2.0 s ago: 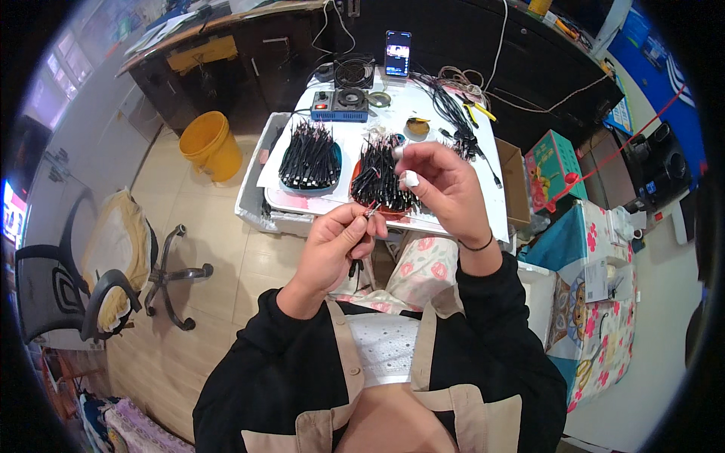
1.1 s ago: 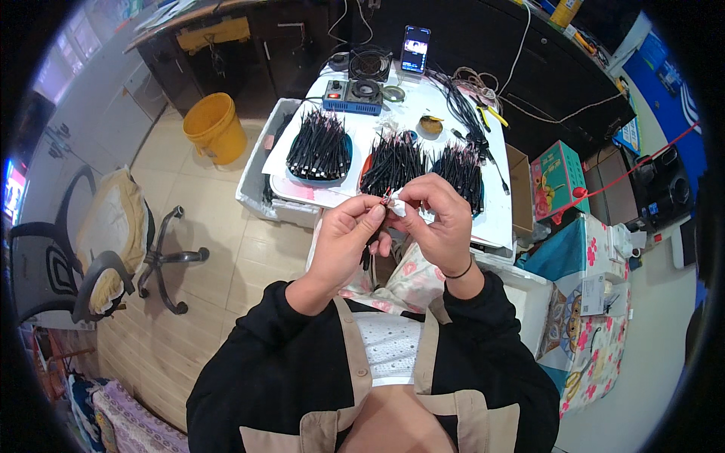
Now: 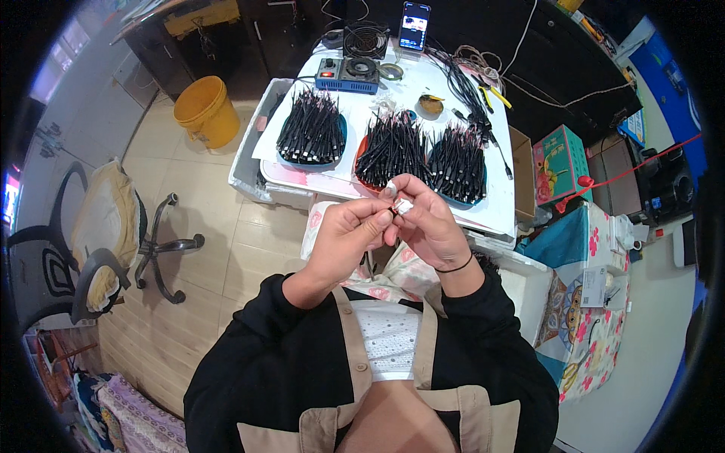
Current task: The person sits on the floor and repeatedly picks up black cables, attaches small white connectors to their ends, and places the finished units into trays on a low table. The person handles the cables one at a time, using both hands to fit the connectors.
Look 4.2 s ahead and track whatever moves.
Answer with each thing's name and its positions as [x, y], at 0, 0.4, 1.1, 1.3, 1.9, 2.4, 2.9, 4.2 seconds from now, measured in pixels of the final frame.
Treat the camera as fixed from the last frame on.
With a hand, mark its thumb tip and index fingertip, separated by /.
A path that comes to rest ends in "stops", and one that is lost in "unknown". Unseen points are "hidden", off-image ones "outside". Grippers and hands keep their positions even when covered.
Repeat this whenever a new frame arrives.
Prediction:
black cable bundle: [376, 236] [377, 234] [363, 255] [368, 259] [372, 257] [378, 232] [369, 233] [370, 231]
left hand: [386, 215]/[400, 213] [390, 214]/[401, 214] [378, 225]/[385, 232] [387, 230]/[392, 240] [390, 234]/[394, 244] [387, 231]/[388, 224] [385, 240]/[393, 224] [387, 249]/[391, 231]
right hand: [404, 211]/[390, 190] [412, 188]/[400, 191] [474, 179]/[471, 182] [416, 240]/[410, 208] [414, 236]/[415, 225] [420, 228]/[419, 213] [407, 231]/[399, 231] [412, 234]/[407, 241]

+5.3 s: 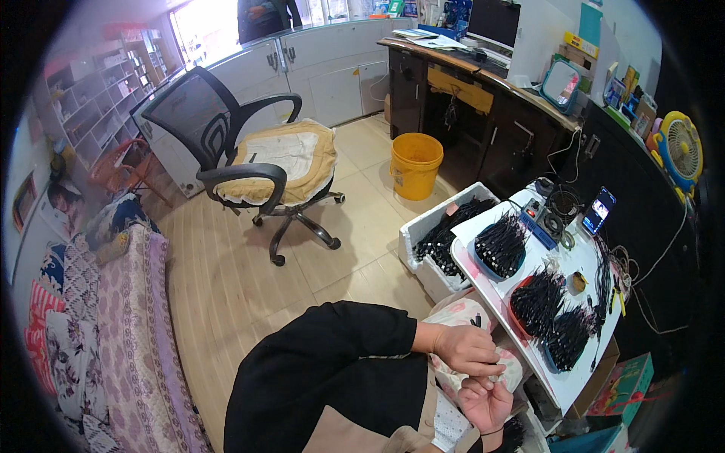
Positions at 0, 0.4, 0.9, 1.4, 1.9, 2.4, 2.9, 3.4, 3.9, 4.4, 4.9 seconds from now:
black cable bundle: [480, 345] [482, 369] [478, 370] [471, 375] [469, 379] [490, 378] [468, 378] [467, 382] [476, 381] [479, 365] [477, 364]
left hand: [488, 377]/[501, 366] [484, 366]/[499, 361] [491, 358]/[497, 362] [489, 364]/[494, 367] [489, 364]/[495, 367] [477, 372]/[494, 375] [489, 368]/[494, 372] [486, 371]/[491, 375] [487, 375]/[492, 378] [485, 372]/[490, 372] [484, 372]/[488, 373]
right hand: [501, 381]/[495, 375] [497, 377]/[489, 386] [500, 371]/[508, 350] [511, 363]/[515, 357] [501, 380]/[509, 374] [497, 384]/[497, 376] [501, 383]/[510, 374] [506, 384]/[511, 370] [498, 385]/[502, 380] [499, 381]/[507, 372] [493, 380]/[498, 378]

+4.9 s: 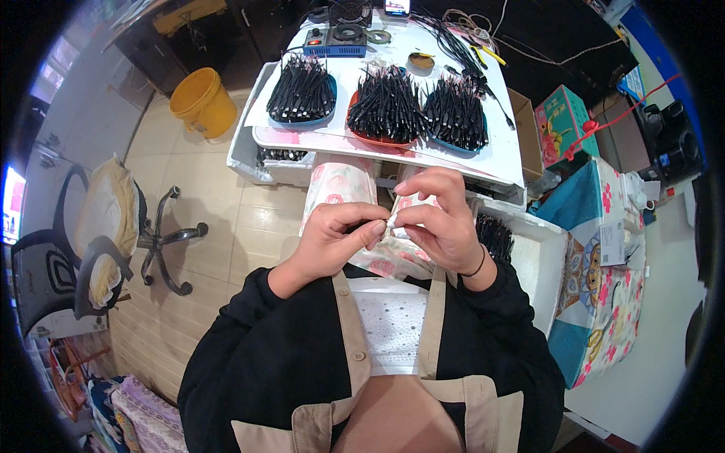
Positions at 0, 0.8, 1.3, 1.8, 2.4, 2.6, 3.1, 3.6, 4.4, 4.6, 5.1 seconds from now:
black cable bundle: [365, 225] [367, 225] [374, 224] [389, 88] [417, 64] [417, 66] [417, 68] [348, 34] [330, 42] stops
left hand: [381, 226]/[389, 223] [382, 227]/[388, 220] [384, 223]/[391, 210] [435, 48]/[436, 42] [414, 64]/[416, 64] [415, 65]/[416, 64] [416, 67]/[417, 65] [347, 32]/[346, 30] [325, 36]/[324, 38] [328, 35]/[326, 37] [331, 32]/[329, 33]
right hand: [401, 225]/[400, 222] [405, 219]/[402, 209] [415, 224]/[411, 206] [401, 234]/[402, 227] [394, 231]/[389, 218] stops

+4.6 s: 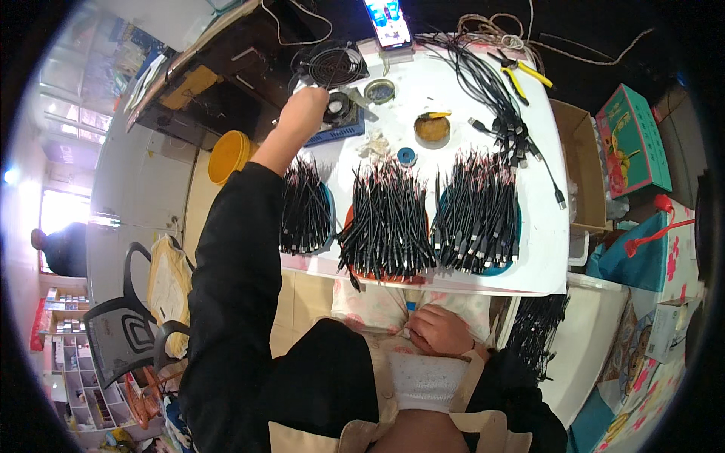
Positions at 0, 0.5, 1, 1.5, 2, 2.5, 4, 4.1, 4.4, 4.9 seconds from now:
black cable bundle: [327, 109] [323, 108] [295, 294] [578, 424] [542, 336] hidden hidden hidden hidden hidden
left hand: [319, 104]/[319, 106] [319, 104]/[319, 103] [277, 233]/[283, 220] [395, 375]/[417, 335] [391, 325]/[401, 318] [285, 216]/[281, 213] [356, 251]/[354, 246] [359, 252]/[357, 246] [366, 246]/[360, 236] [374, 243]/[364, 236]
right hand: [410, 333]/[412, 325] [411, 331]/[412, 326] [408, 334]/[402, 315] [554, 425]/[556, 409] [549, 328]/[550, 332] [501, 331]/[507, 332] [369, 237]/[367, 231] [370, 237]/[369, 230] [381, 202]/[381, 193] [400, 189]/[416, 186]

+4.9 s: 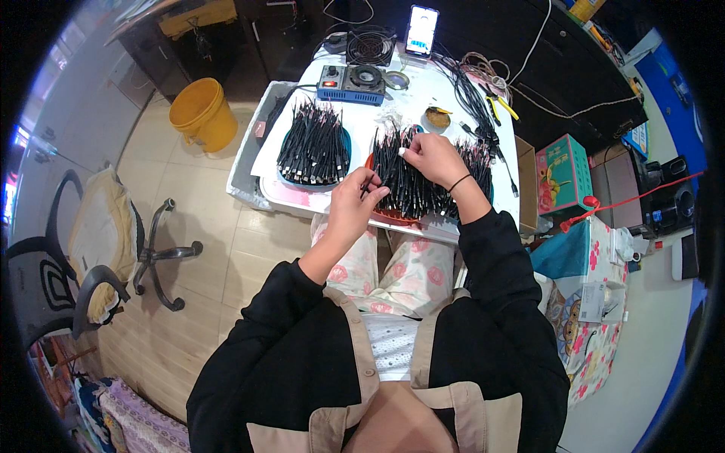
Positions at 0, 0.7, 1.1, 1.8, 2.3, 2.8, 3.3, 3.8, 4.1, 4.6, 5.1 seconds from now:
black cable bundle: [367, 187] [361, 181] [357, 184] [366, 209] [391, 251] [404, 274] [406, 287] [408, 284] [407, 283] [426, 271] [423, 245]
left hand: [383, 189]/[374, 182] [364, 177]/[369, 180] [355, 173]/[362, 177] [363, 176]/[373, 171] [402, 218]/[411, 210] [412, 241]/[421, 246] [418, 251]/[427, 258] [417, 249]/[427, 254] [417, 250]/[427, 255] [433, 262]/[438, 251] [435, 233]/[441, 231]
right hand: [407, 153]/[417, 156] [400, 129]/[405, 120] [398, 132]/[407, 121] [401, 182]/[400, 176] [423, 231]/[428, 222] [433, 245]/[435, 235] [439, 250]/[438, 238] [438, 251]/[438, 241] [439, 248]/[435, 236] [451, 253]/[434, 233] [486, 189]/[488, 192]

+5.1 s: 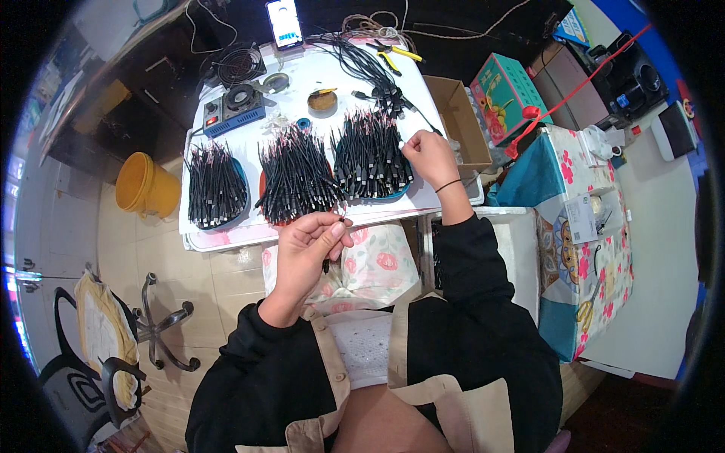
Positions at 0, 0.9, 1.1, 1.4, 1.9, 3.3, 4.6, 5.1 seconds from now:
black cable bundle: [333, 243] [317, 250] [316, 254] [311, 247] [315, 266] [322, 241] [290, 178] [307, 308]
black USB cable: hidden [405, 150] [406, 149] [385, 169] [317, 270] [322, 243] [293, 192] [309, 314]
left hand: [340, 226]/[348, 221] [317, 227]/[325, 222] [315, 228]/[324, 222] [306, 217]/[315, 208] [305, 233]/[313, 222] [325, 220]/[336, 224] [271, 135]/[284, 140] [299, 284]/[313, 288]
right hand: [407, 148]/[412, 149] [407, 137]/[413, 141] [404, 132]/[408, 133] [387, 151]/[391, 146] [330, 252]/[332, 244] [395, 78]/[405, 77] [333, 274]/[333, 268] [344, 239]/[332, 222]

